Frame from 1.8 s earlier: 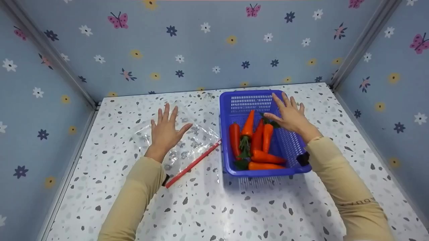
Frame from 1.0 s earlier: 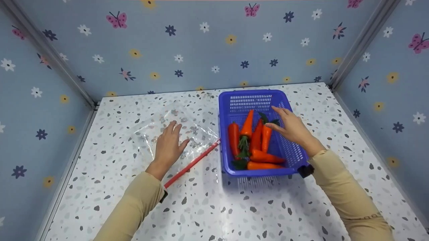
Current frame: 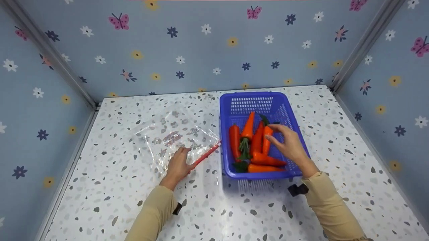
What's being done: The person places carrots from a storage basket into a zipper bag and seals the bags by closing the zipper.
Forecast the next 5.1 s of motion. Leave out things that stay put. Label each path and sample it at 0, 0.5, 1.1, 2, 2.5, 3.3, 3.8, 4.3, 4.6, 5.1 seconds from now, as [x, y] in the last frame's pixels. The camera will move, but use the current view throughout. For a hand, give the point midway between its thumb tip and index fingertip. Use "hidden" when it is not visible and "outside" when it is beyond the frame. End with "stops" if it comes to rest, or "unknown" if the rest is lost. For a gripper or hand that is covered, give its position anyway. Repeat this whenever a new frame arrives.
clear zipper bag with red seal: [177, 142] [178, 141] [177, 140] [178, 139] [190, 143] [202, 142] stops
left hand: [189, 153] [188, 158] [188, 154] [194, 140] [206, 140] [213, 141] [208, 138] stops
right hand: [263, 128] [258, 133] [250, 137] [237, 135] [224, 134] [229, 138] [232, 139] [240, 140] [250, 143] [259, 148]

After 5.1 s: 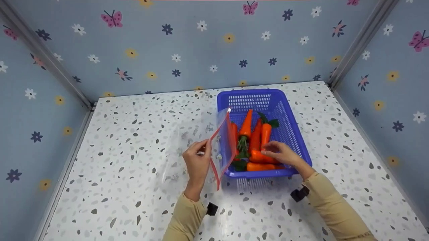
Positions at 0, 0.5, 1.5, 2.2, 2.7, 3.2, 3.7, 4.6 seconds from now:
orange carrot with broad green leaves: [263, 157] [262, 157] [261, 151] [258, 147] [248, 150] [245, 150] [237, 147] [228, 140]
left hand: [206, 138] [205, 138] [204, 138] [205, 138] [206, 137] [209, 136] [211, 134] [210, 128]
right hand: [258, 146] [259, 152] [259, 151] [257, 149] [247, 151] [243, 150] [235, 148] [226, 136]

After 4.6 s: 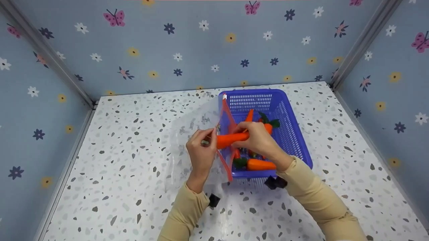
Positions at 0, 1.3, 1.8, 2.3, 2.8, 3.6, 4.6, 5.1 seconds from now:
orange carrot with broad green leaves: [229, 139] [183, 157] stops
left hand: [211, 128] [203, 121] stops
right hand: [227, 135] [237, 107] [241, 110] [243, 117] [240, 122] [239, 126] [243, 116] [243, 113]

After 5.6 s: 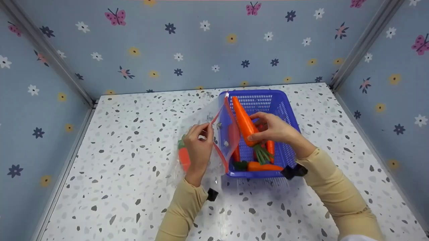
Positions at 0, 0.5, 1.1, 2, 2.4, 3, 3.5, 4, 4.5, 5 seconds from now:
orange carrot with thin green stalks: [245, 123] [237, 131] [229, 125] [206, 152] [205, 153] hidden hidden hidden hidden hidden
left hand: [207, 122] [208, 122] [210, 122] [200, 118] stops
right hand: [242, 126] [235, 133] [224, 125] [231, 111] [233, 109] [233, 117] [233, 128] [231, 136] stops

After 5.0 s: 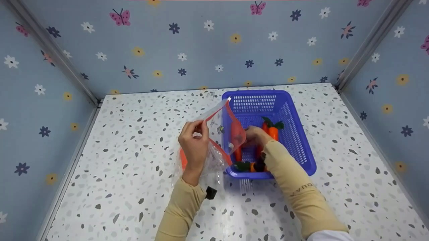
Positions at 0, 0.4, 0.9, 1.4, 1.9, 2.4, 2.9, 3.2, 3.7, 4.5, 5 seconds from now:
red chili pepper: [237, 139] [237, 132] [242, 120] [250, 116] [244, 123] [232, 131] [219, 146] [210, 152] stops
right hand: [233, 136] [233, 127] [239, 114] [245, 109] [239, 119] [229, 129] [220, 132] [225, 128] [237, 136] [252, 153] [258, 156]

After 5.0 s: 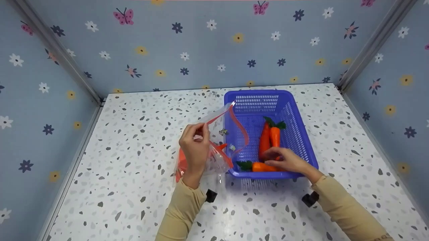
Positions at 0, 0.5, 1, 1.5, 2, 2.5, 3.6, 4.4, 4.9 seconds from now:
orange carrot with broad green leaves: [265, 167] [264, 167] [265, 167] [264, 166] [272, 153] [279, 145] [241, 137] [220, 156] [219, 155]
right hand: [259, 156] [260, 160] [260, 164] [260, 161] [269, 149] [276, 141] [237, 132] [225, 127] [243, 112]

